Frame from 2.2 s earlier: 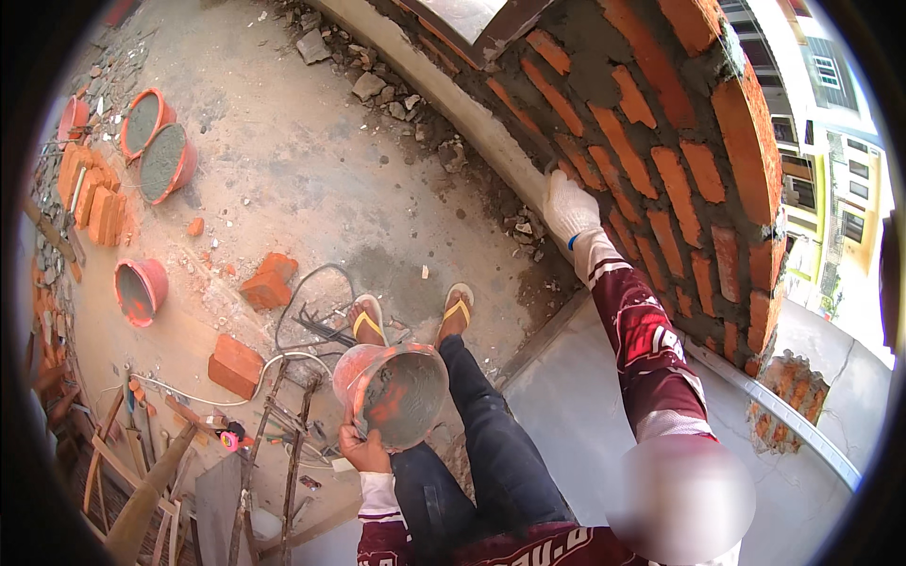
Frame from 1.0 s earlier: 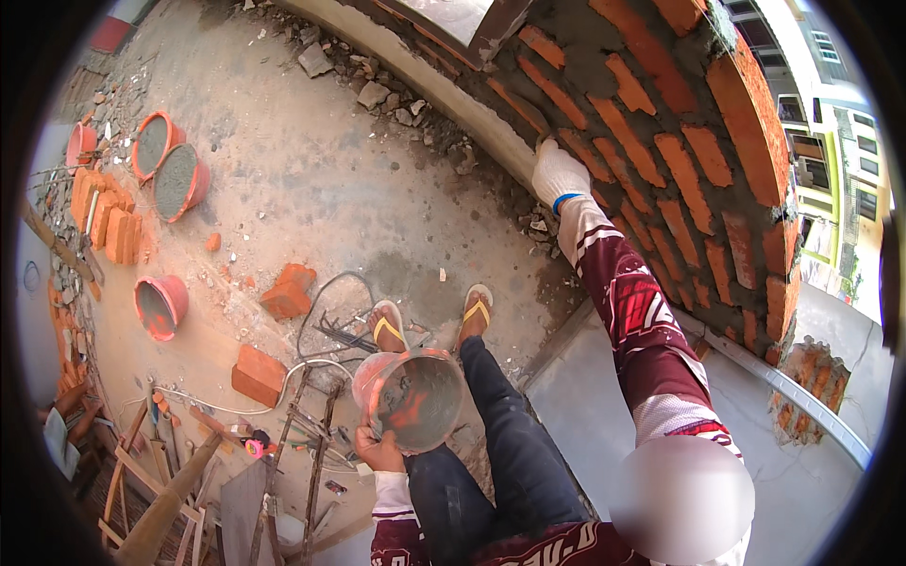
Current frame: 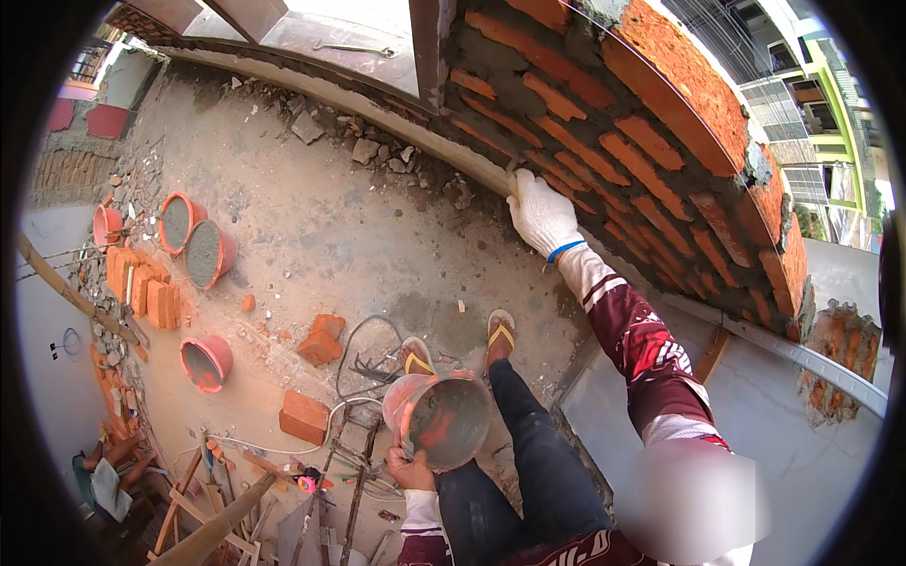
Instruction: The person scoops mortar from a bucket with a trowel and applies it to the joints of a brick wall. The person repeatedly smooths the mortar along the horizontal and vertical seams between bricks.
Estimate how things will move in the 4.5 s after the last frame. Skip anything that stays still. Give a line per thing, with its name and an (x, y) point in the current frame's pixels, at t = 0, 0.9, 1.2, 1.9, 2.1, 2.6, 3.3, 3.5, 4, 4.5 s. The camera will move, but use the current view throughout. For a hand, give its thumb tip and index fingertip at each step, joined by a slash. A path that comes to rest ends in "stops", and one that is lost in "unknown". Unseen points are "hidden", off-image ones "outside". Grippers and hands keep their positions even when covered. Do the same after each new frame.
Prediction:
pink bucket with mortar remnants: (439, 420) (436, 347) (456, 344) (431, 470) (410, 517) (433, 535) (424, 527) (431, 512) (438, 481) (470, 519)
wooden-handled trowel: (512, 168) (485, 337) (482, 331) (537, 444) (441, 484) (430, 551) hidden outside (511, 561) (480, 495)
left hand: (419, 456)/(405, 460) (419, 389)/(404, 385) (410, 389)/(398, 393) (342, 512)/(322, 521) (326, 545)/(310, 558) outside (165, 565)/outside (170, 540)/(268, 551) (160, 494)/(263, 496) outside/(265, 536)
right hand: (517, 197)/(525, 181) (518, 385)/(511, 355) (514, 385)/(512, 360) (546, 483)/(556, 455) (506, 510)/(510, 482) (537, 545)/(534, 531) outside outside (637, 531)/(609, 501) (578, 480)/(586, 468)

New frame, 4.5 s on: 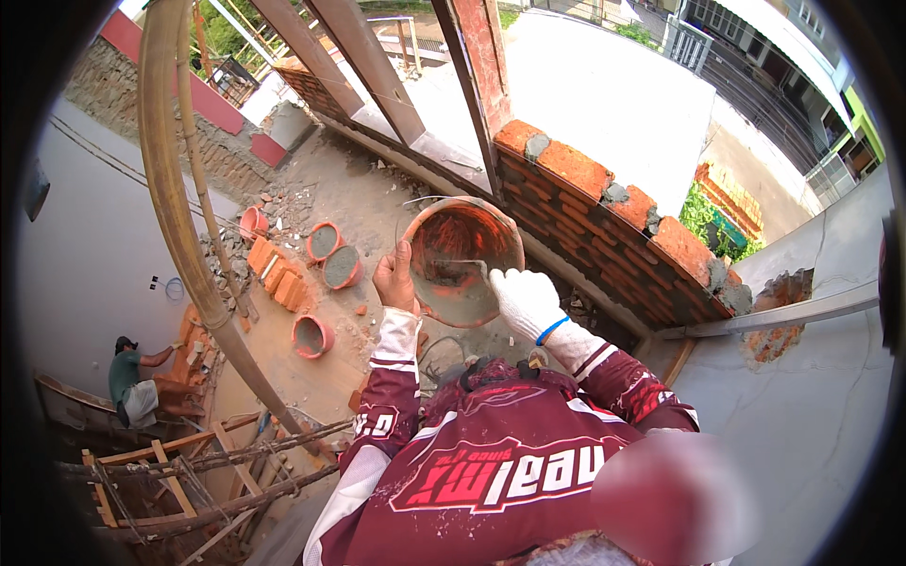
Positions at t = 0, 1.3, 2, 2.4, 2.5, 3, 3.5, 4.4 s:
pink bucket with mortar remnants: (462, 260) (466, 233) (463, 248) (472, 285) (479, 294) (466, 318) (422, 413) (418, 366)
wooden-handled trowel: (467, 266) (507, 263) (520, 246) (475, 324) (474, 322) (513, 287) (561, 212) (570, 338)
left hand: (400, 242)/(407, 253) (431, 241)/(413, 225) (431, 247)/(426, 254) (453, 276)/(439, 300) (449, 282)/(442, 307) (406, 323)/(424, 324) (368, 429)/(381, 428) (393, 374)/(399, 383)
right hand: (503, 287)/(506, 281) (513, 295)/(526, 297) (538, 280)/(541, 274) (487, 338)/(494, 340) (493, 342)/(496, 343) (543, 317)/(548, 305) (586, 229)/(590, 237) (585, 350)/(593, 340)

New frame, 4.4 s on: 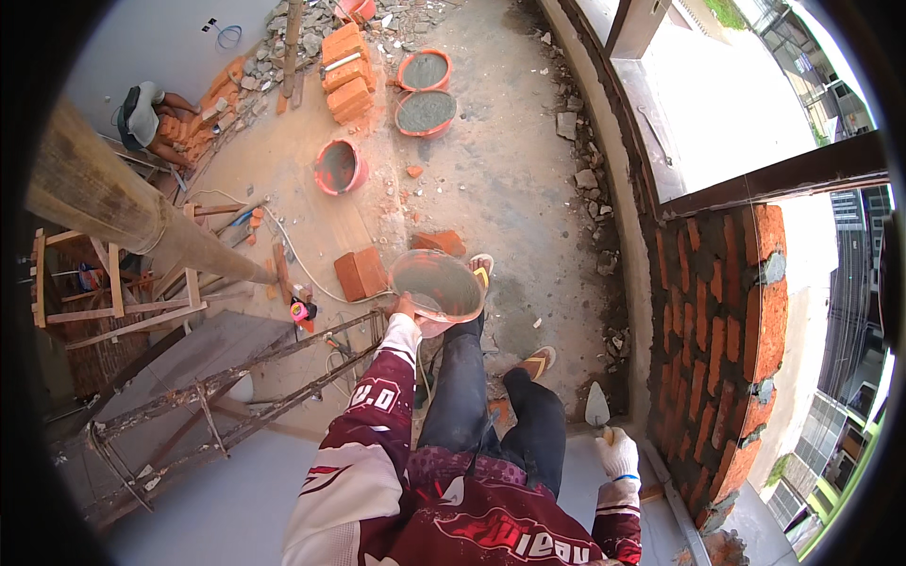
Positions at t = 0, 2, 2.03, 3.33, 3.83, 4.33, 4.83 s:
pink bucket with mortar remnants: (435, 289) (340, 161) stops
wooden-handled trowel: (597, 412) (543, 339) (547, 337) (551, 308) (559, 303) (543, 300) (564, 307)
pink bucket full of mortar: (426, 113) (529, 216) (533, 222) (541, 273) stops
left hand: (403, 290)/(402, 297) (508, 218)/(499, 224) (514, 229)/(504, 235) (417, 338)/(414, 339) (438, 380)/(416, 357) (439, 375)/(408, 361) (446, 375)/(422, 366)
right hand: (599, 439)/(611, 432) (532, 366)/(545, 371) (535, 365)/(547, 370) (554, 326)/(558, 321) (554, 324)/(562, 326) (545, 313)/(551, 318) (566, 331)/(572, 333)

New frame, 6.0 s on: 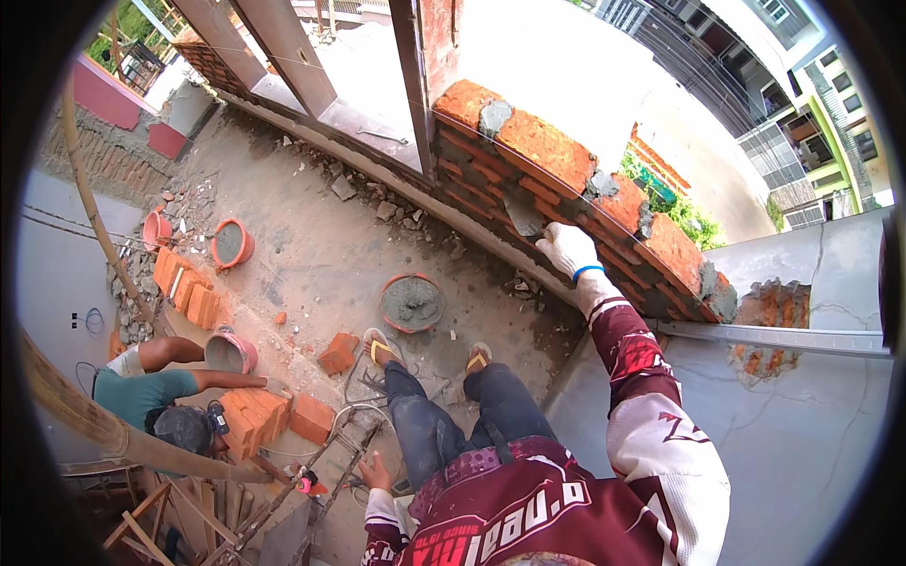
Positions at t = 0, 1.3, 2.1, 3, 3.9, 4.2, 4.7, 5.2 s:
wooden-handled trowel: (527, 218) (547, 248) (581, 223) (487, 294) (569, 286) (481, 339) (414, 321) (414, 321)
left hand: (373, 450)/(366, 455) (364, 469)/(364, 473) (349, 463)/(354, 467) (392, 451)/(376, 456) (413, 437)/(382, 428) (408, 435)/(383, 431) (384, 409)/(365, 403) (385, 391)/(376, 384)
right hand: (539, 241)/(550, 237) (572, 268)/(575, 269) (572, 247)/(586, 236) (494, 321)/(504, 314) (563, 298)/(572, 293) (478, 350)/(489, 344) (428, 346)/(438, 338) (584, 377)/(589, 376)

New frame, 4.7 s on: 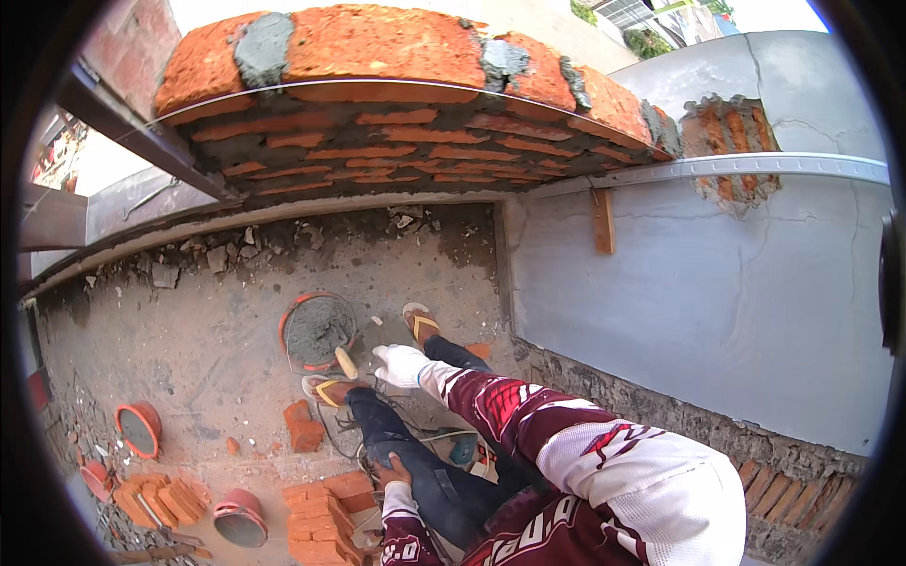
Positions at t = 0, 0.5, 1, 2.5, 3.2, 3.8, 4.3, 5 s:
thin white guide string: (474, 89) (474, 89) hidden hidden hidden hidden hidden (703, 149)
left hand: (391, 451)/(369, 456) (382, 445)/(366, 443) (420, 354)/(402, 347) (647, 158)/(642, 160) (617, 131)/(613, 134) (630, 131)/(635, 135) (644, 152)/(651, 147) (707, 140)/(695, 136)
right hand: (379, 373)/(378, 353) (555, 286)/(555, 279) (654, 176)/(648, 178) (658, 187)/(656, 186) (676, 180)/(675, 166) (657, 181)/(646, 176) (670, 186)/(665, 181) (723, 186)/(720, 181)

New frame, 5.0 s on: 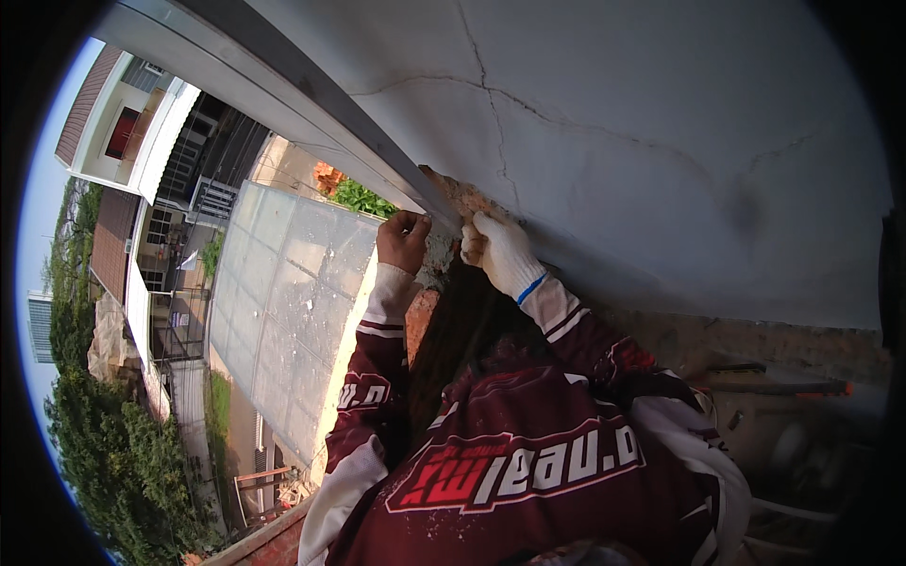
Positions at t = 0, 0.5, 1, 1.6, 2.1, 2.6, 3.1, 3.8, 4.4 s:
thin white guide string: (436, 229) (433, 215) (435, 213) (447, 197) (448, 228) (464, 216) (463, 229) (444, 225) (429, 216)
left hand: (427, 218)/(425, 226) (419, 200)/(419, 203) (421, 184)/(419, 184) (433, 187)/(436, 184) (446, 222)/(439, 215) (464, 213)/(460, 216) (454, 222)/(454, 238) (438, 226)/(438, 240) (409, 214)/(416, 217)
right hand: (477, 213)/(470, 219) (476, 206)/(468, 211) (482, 196)/(472, 198) (496, 203)/(484, 204) (465, 228)/(453, 227) (461, 226)/(450, 237) (475, 221)/(471, 223) (455, 212)/(463, 192) (458, 209)/(467, 195)

